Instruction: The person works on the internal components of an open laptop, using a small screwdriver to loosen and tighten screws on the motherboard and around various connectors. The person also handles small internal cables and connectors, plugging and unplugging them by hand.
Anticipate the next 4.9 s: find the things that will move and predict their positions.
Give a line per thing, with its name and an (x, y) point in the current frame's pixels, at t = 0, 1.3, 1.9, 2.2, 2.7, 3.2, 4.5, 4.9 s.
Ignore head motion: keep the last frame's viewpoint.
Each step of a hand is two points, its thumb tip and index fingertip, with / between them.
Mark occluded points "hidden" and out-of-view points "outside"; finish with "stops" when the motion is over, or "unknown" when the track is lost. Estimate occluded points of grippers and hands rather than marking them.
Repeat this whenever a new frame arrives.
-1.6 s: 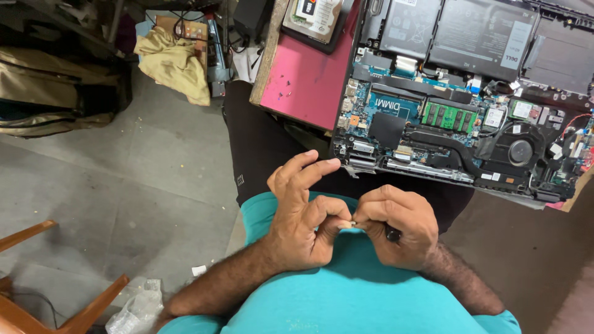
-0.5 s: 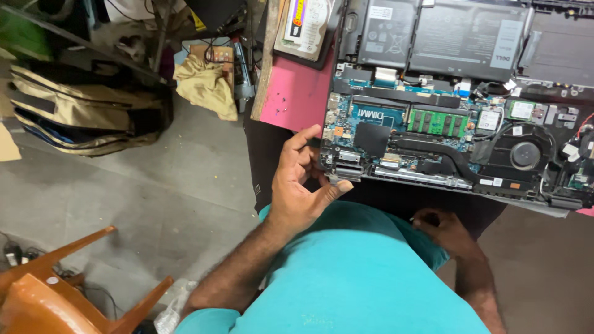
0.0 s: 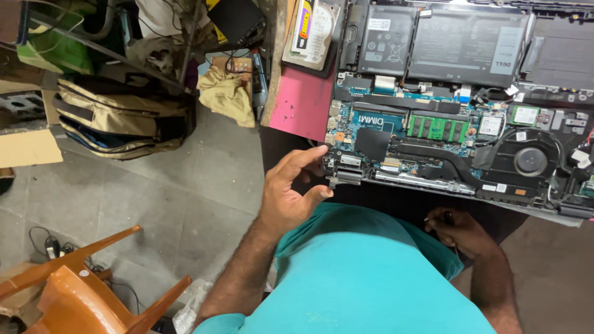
open Dell laptop with exposed motherboard: (466, 102) (454, 100) (432, 93) (433, 91) (427, 93) (434, 93) (475, 105) (473, 106)
small black-handled screwdriver: (448, 221) (378, 214) (369, 193) (370, 181) (361, 159) (347, 126) (389, 210) (385, 207)
left hand: (333, 192)/(318, 148) (319, 174)/(329, 177) (327, 163)/(334, 165) (323, 164)/(333, 162) (319, 163)/(328, 161) (318, 161)/(328, 160) (337, 138)/(327, 140) (337, 138)/(323, 141)
right hand: (432, 226)/(429, 221) (347, 196)/(354, 176) (335, 181)/(342, 168) (340, 164)/(344, 155) (324, 155)/(331, 136) (329, 134)/(343, 101) (370, 216)/(369, 203) (366, 214)/(366, 201)

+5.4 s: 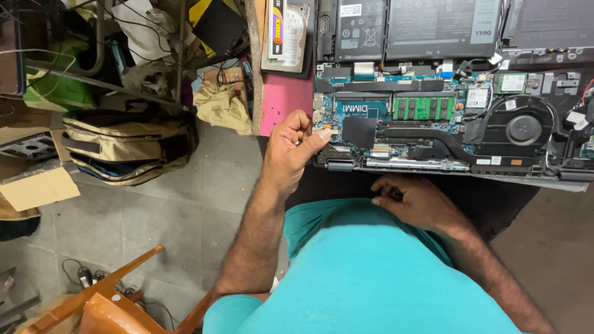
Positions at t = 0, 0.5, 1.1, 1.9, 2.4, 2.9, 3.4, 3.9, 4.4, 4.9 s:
open Dell laptop with exposed motherboard: (455, 79) (453, 80) (462, 82) (463, 80) (465, 70) (466, 72) (467, 64) (464, 55) stops
small black-handled screwdriver: (395, 194) (394, 202) (382, 192) (479, 209) outside outside outside (369, 158) (355, 143) (341, 172)
left hand: (326, 133)/(314, 137) (331, 130)/(319, 138) (342, 129)/(318, 140) (324, 140)/(323, 147) (329, 119)/(310, 134) (333, 116)/(309, 132) (314, 107)/(316, 120) (360, 162)/(320, 123) (357, 158)/(323, 121) (349, 155)/(321, 118)
right hand: (376, 203)/(375, 190) (371, 213)/(369, 198) (353, 193)/(345, 179) (449, 207)/(442, 196) (565, 186)/(590, 204) (563, 183)/(588, 203) (549, 189)/(563, 200) (347, 169)/(330, 107) (345, 163)/(333, 102) (335, 165)/(325, 147)

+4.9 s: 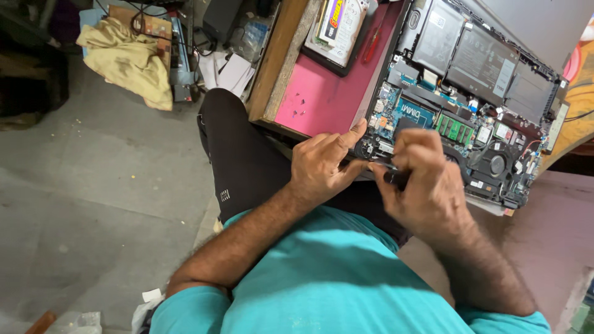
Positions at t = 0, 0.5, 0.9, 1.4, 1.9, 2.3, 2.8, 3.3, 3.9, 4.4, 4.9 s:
open Dell laptop with exposed motherboard: (471, 109) (471, 109) (465, 102) (458, 99) (455, 96) (457, 99) (451, 95) (450, 90) (459, 100) stops
small black-handled screwdriver: (396, 176) (440, 159) (430, 122) (408, 100) (419, 140) (421, 136) (401, 97) (396, 100) (417, 158) (423, 176) (407, 160)
left hand: (372, 161)/(362, 119) (383, 176)/(361, 119) (383, 157)/(362, 116) (376, 153)/(356, 116) (375, 156)/(353, 117) (375, 157)/(355, 121) (373, 152)/(356, 115) (370, 150)/(355, 116) (375, 156)/(351, 112) (378, 156)/(365, 132) (371, 157)/(362, 128)
right hand: (371, 168)/(403, 152) (395, 153)/(400, 148) (390, 125)/(396, 118) (375, 111)/(381, 99) (391, 140)/(396, 128) (383, 135)/(396, 128) (372, 114)/(386, 100) (369, 114)/(377, 97) (388, 150)/(395, 141) (387, 155)/(399, 145) (377, 145)/(383, 139)

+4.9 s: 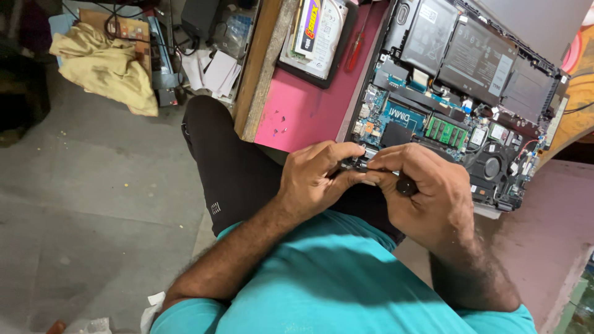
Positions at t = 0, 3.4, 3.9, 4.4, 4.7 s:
open Dell laptop with exposed motherboard: (463, 109) (461, 103) (456, 99) (451, 97) (448, 99)
small black-handled screwdriver: (407, 186) hidden (421, 147) (397, 103) (388, 109)
left hand: (368, 176)/(357, 146) (371, 175)/(350, 95) (371, 184)/(365, 97) (368, 178)/(363, 98) (366, 178)/(360, 100)

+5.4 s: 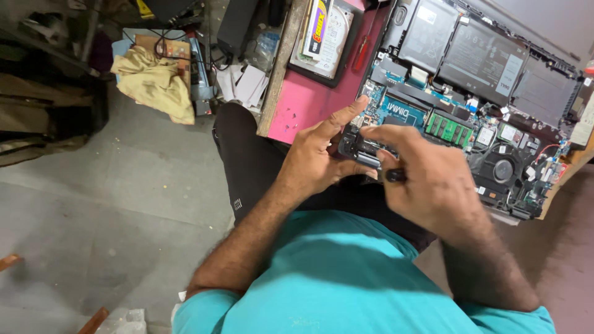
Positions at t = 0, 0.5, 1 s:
small black-handled screwdriver: (395, 174) (417, 243) (397, 230)
left hand: (373, 175)/(362, 97) (365, 193)/(325, 101) (366, 206)/(347, 135)
right hand: (381, 151)/(374, 131) (388, 242)/(381, 231) (380, 236)/(373, 221)

